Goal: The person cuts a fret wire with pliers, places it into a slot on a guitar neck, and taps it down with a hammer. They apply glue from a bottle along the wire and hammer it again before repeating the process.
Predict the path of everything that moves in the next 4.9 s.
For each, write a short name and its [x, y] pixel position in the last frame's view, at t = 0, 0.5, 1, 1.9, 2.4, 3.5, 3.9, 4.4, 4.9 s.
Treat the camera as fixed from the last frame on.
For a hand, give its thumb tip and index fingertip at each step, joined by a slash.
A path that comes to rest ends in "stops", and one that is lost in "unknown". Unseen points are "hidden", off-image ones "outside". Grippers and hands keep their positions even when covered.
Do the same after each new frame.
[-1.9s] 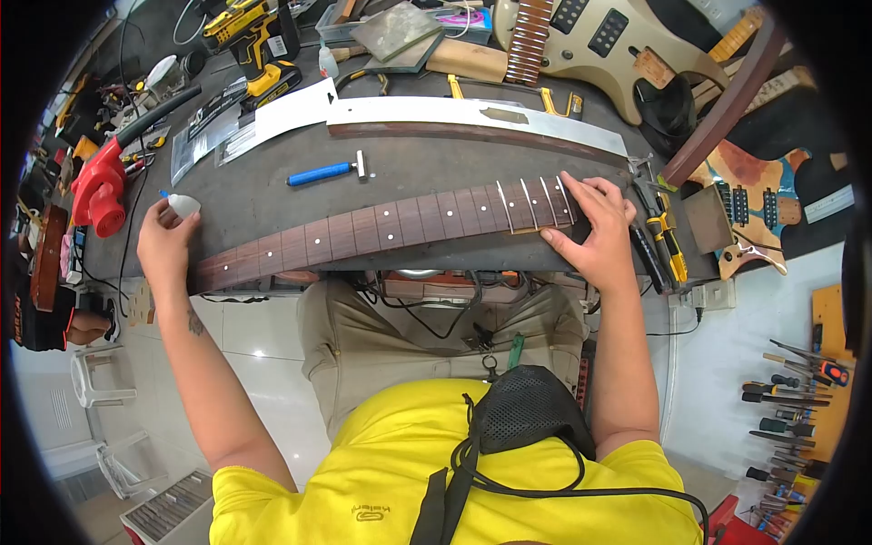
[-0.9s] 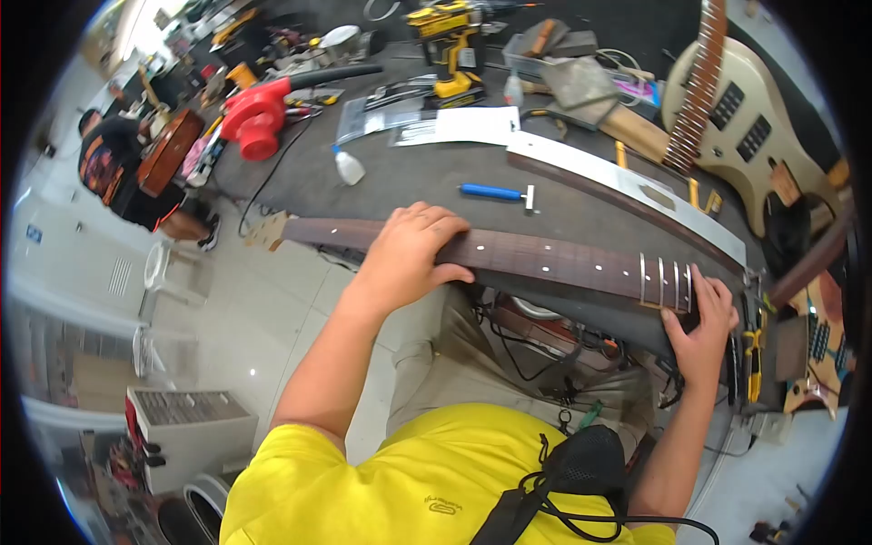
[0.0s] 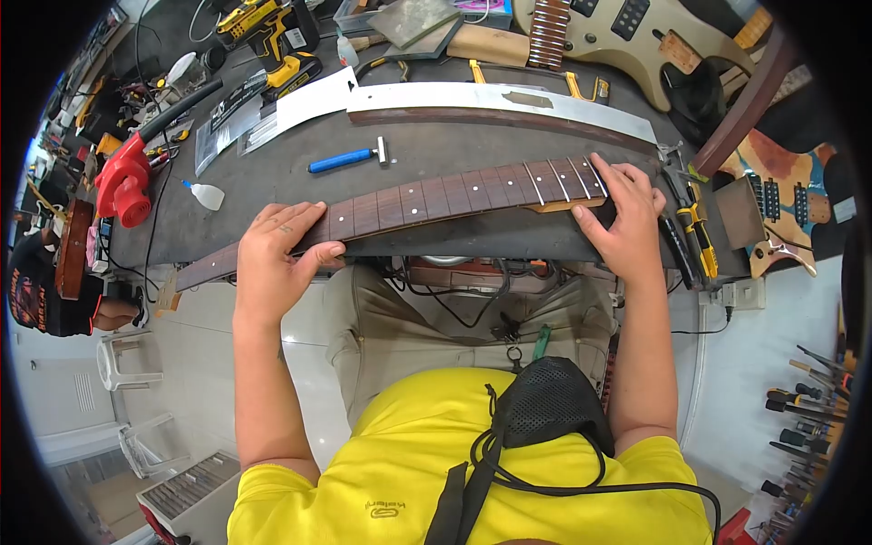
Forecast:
guitar neck with dark dotted fretboard: [413, 204] [394, 212] [384, 214] [414, 207] [361, 218] stops
short silver fret wire: hidden hidden hidden hidden hidden [384, 253] [430, 282] [453, 257] [452, 245]
yellow and black pliers: [694, 222] [694, 222] [694, 222] [694, 222] [693, 207] [522, 308] [533, 317] [518, 312] [519, 310]
left hand: [340, 249]/[319, 201] [333, 228]/[321, 199] [241, 107]/[246, 104] [245, 107]/[239, 99] [319, 267]/[322, 254] [377, 267]/[379, 240] [401, 297]/[417, 258] [406, 291]/[424, 253] [401, 278]/[433, 243]
right hand: [578, 212]/[597, 156] [579, 218]/[601, 152] [581, 212]/[604, 154] [586, 207]/[609, 154] [689, 231]/[700, 216] [535, 359]/[503, 329] [535, 367]/[502, 326] [530, 361]/[491, 329] [523, 363]/[508, 303]

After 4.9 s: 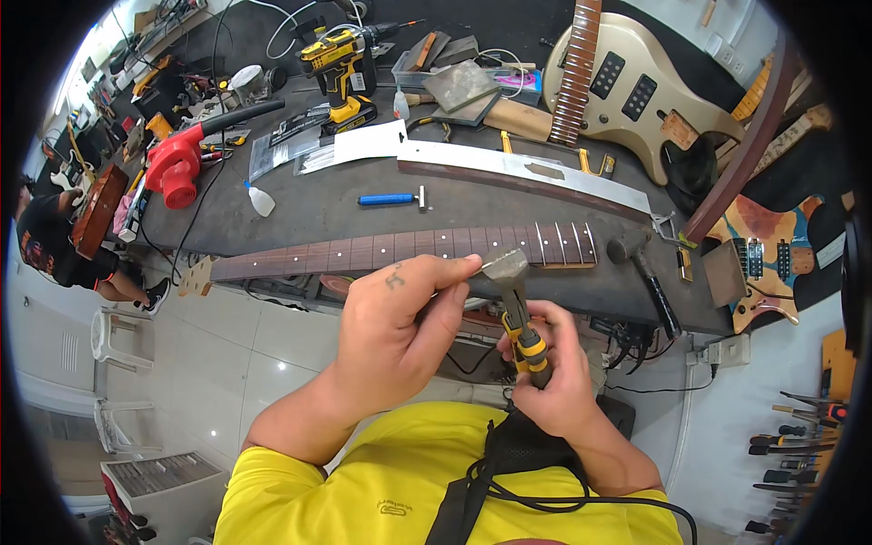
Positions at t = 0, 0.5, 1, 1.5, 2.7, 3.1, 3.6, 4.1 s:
short silver fret wire: [480, 270] [479, 292] [489, 293] [487, 296] [496, 272] [495, 275] [465, 294] [470, 295]
left hand: [446, 282]/[474, 259] [445, 309]/[551, 271] [460, 327]/[553, 277] [465, 332]/[548, 286] [479, 288]/[483, 269] [470, 279]/[485, 265] [457, 275]/[502, 216] [454, 325]/[540, 284]
right hand: [521, 376]/[513, 325] [514, 396]/[491, 353] [517, 398]/[497, 358] [515, 399]/[495, 360] [524, 393]/[507, 316] [522, 390]/[508, 314] [514, 390]/[497, 350] [504, 395]/[491, 363]

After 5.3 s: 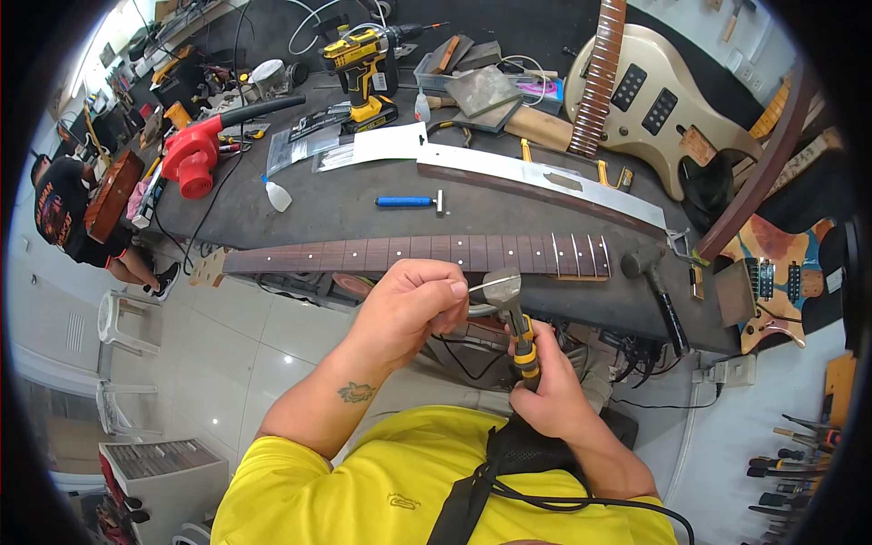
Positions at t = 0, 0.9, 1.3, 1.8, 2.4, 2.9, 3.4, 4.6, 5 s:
short silver fret wire: [480, 286] [493, 281] [485, 289] [479, 294] [507, 313] [526, 327] [558, 320] [531, 252] [528, 252]
yellow and black pliers: [519, 332] [527, 331] [519, 337] [538, 324] [671, 309] [685, 291] [691, 296] stops
left hand: [461, 280]/[443, 314] [463, 294]/[554, 265] [456, 300]/[543, 272] [461, 298]/[482, 305] [464, 286]/[477, 300] [523, 323]/[527, 317] [554, 305]/[566, 309] [493, 363]/[491, 364] [498, 362]/[497, 360]
right hand: [523, 381]/[516, 321] [513, 396]/[498, 358] [506, 399]/[491, 362] [529, 380]/[521, 336] [676, 341]/[701, 319] [686, 313]/[706, 298] [567, 349]/[577, 281] [541, 279]/[529, 230] [537, 279]/[523, 228]

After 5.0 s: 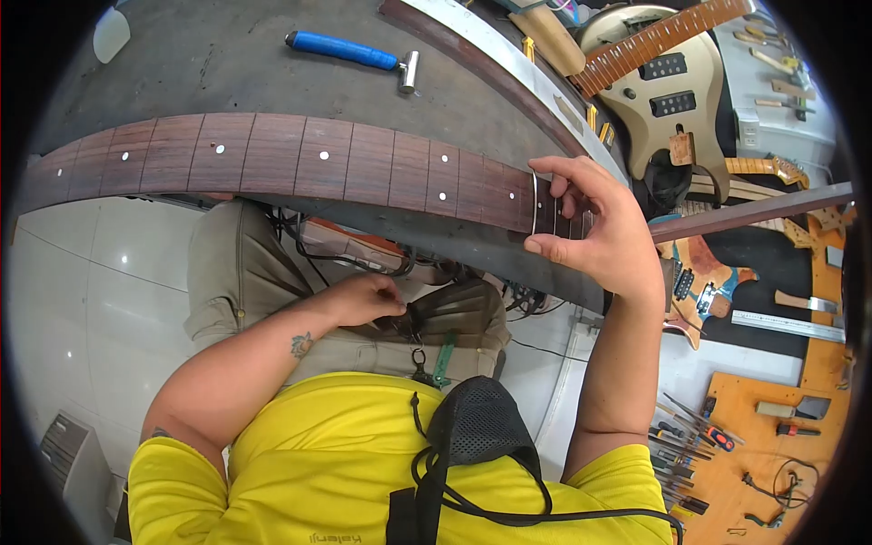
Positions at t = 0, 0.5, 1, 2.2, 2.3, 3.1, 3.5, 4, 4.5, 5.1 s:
black mallet hammer: [636, 273] [636, 273] [636, 273] [636, 273] [636, 273] [636, 273] [636, 273] [609, 251] [668, 222] [624, 185]
left hand: [403, 309]/[396, 301] [402, 321]/[397, 305] [402, 327]/[398, 308] [407, 331]/[405, 311] [411, 338]/[411, 317] [479, 219]/[535, 203] [471, 217]/[531, 202] [486, 214]/[537, 201] [470, 217]/[532, 202] [486, 228]/[516, 195]
right hand: [535, 245]/[538, 167] [532, 250]/[535, 166] [528, 253]/[534, 166] [548, 248]/[535, 162] [542, 241]/[535, 163] [545, 240]/[547, 168] [584, 244]/[628, 153] [612, 301]/[622, 288] [644, 304]/[677, 251] [606, 286]/[634, 220]

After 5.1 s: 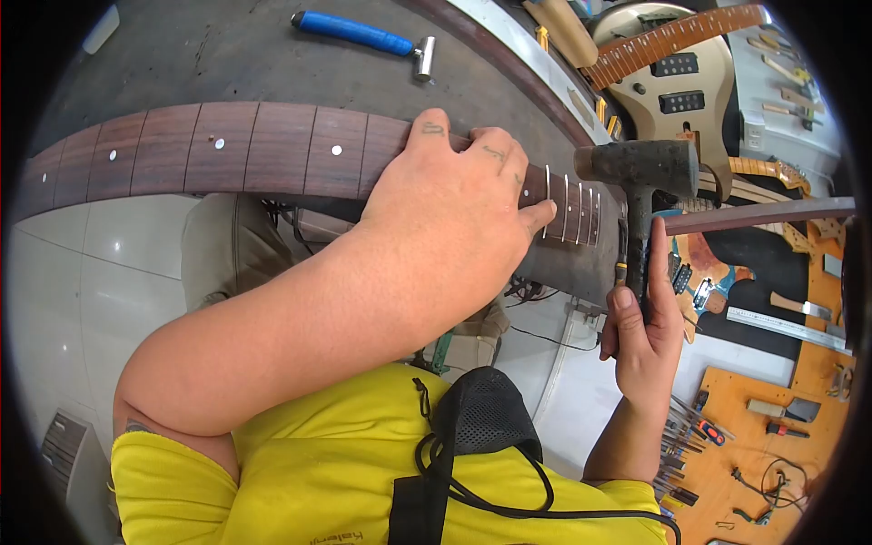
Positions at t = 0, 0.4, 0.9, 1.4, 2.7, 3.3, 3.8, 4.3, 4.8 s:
black mallet hammer: [639, 188] [622, 191] [620, 194] [632, 204] [629, 230] [655, 248] [604, 243] [654, 234] [661, 221]
left hand: [501, 225]/[531, 191] [498, 226]/[527, 195] [500, 225]/[527, 194] [499, 229]/[517, 208] [521, 207]/[539, 156] [509, 201]/[538, 155] [510, 200]/[538, 154] [510, 199]/[537, 153] [492, 229]/[528, 215]
right hand: [615, 286]/[645, 221] [608, 286]/[640, 222] [613, 296]/[643, 229] [609, 302]/[642, 238] [601, 319]/[638, 259] [609, 327]/[654, 274] [590, 331]/[617, 271] [617, 316]/[655, 260] [621, 309]/[659, 250]

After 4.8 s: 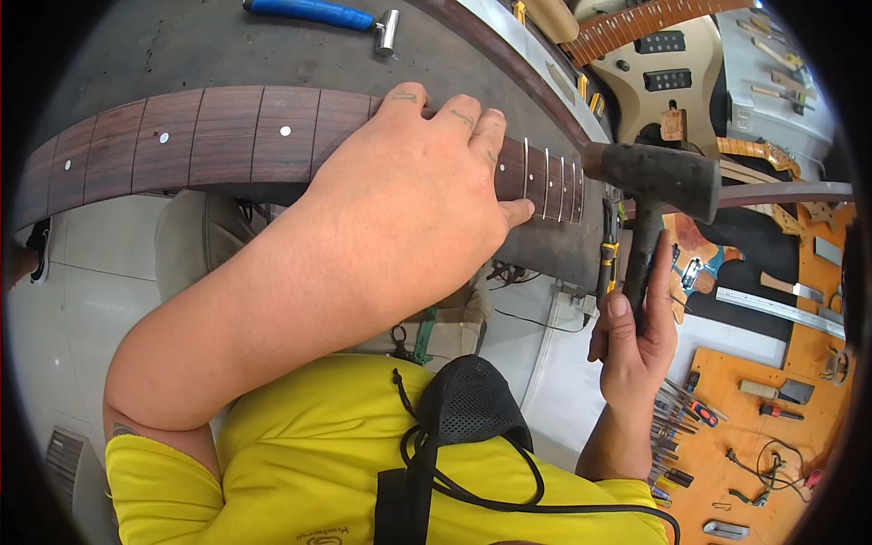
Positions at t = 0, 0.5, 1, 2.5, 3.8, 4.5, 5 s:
black mallet hammer: [651, 200] [598, 184] [653, 169] [592, 185] [590, 225] [650, 243] [671, 254]
blue-handled tool with metal T head: [320, 12] [320, 12] [320, 12] [320, 12] [320, 12] [422, 13] [511, 31]
left hand: [465, 212]/[505, 195] [468, 211]/[503, 197] [460, 212]/[492, 201] [462, 207]/[497, 194] [479, 186]/[520, 135] [427, 71]/[456, 38] [477, 42]/[489, 15]
right hand: [609, 294]/[648, 231] [619, 283]/[654, 217] [599, 278]/[621, 218] [607, 278]/[644, 217] [584, 314]/[617, 252] [614, 320]/[655, 271] [638, 320]/[667, 283]

